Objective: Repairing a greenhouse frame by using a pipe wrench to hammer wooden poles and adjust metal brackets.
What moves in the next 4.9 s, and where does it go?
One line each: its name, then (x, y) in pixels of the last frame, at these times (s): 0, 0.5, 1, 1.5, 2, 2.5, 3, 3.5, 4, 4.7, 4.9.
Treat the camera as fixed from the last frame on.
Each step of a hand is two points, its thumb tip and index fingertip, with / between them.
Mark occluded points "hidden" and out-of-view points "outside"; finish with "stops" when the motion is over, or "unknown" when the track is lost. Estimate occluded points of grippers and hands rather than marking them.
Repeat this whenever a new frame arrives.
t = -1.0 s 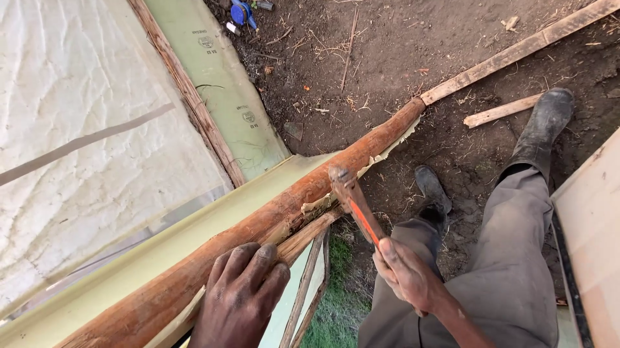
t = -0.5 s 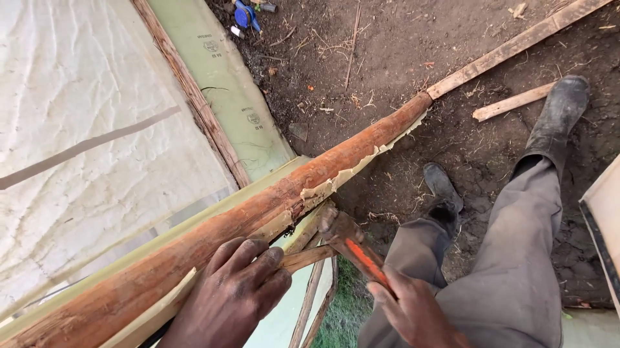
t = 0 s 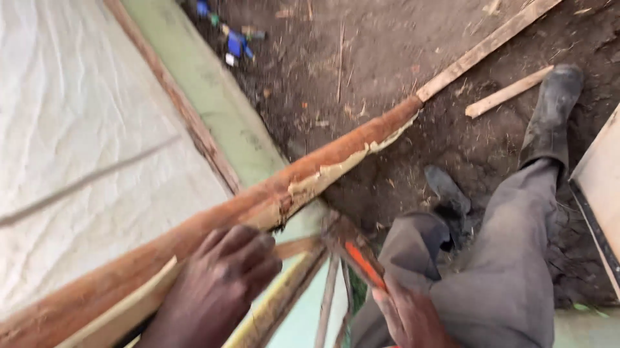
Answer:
orange pipe wrench: (360, 262) (358, 266) (357, 259) (368, 250) (354, 232) (353, 234) (316, 230) (332, 230) (351, 229) (481, 232) (502, 234)
short broken wooden stick: (286, 250) (287, 248) (288, 250) (287, 241) (289, 240) (288, 245) (283, 238) (286, 241) (287, 244) (306, 202) (344, 213)
left hand: (277, 283)/(270, 269) (274, 274)/(278, 260) (273, 274)/(275, 261) (273, 269)/(275, 260) (257, 266)/(270, 259) (258, 263)/(271, 260) (258, 261)/(271, 255) (269, 266)/(271, 260) (264, 261)/(280, 242) (271, 249)/(287, 226) (316, 253)/(321, 235)
right hand: (371, 288)/(376, 291) (368, 296)/(374, 296) (363, 287)/(368, 276) (365, 285)/(371, 299) (371, 255)/(354, 276) (364, 270)/(350, 296) (337, 250)/(340, 287) (341, 241)/(344, 274) (358, 234)/(350, 259) (485, 222)/(477, 249) (505, 225)/(496, 247)

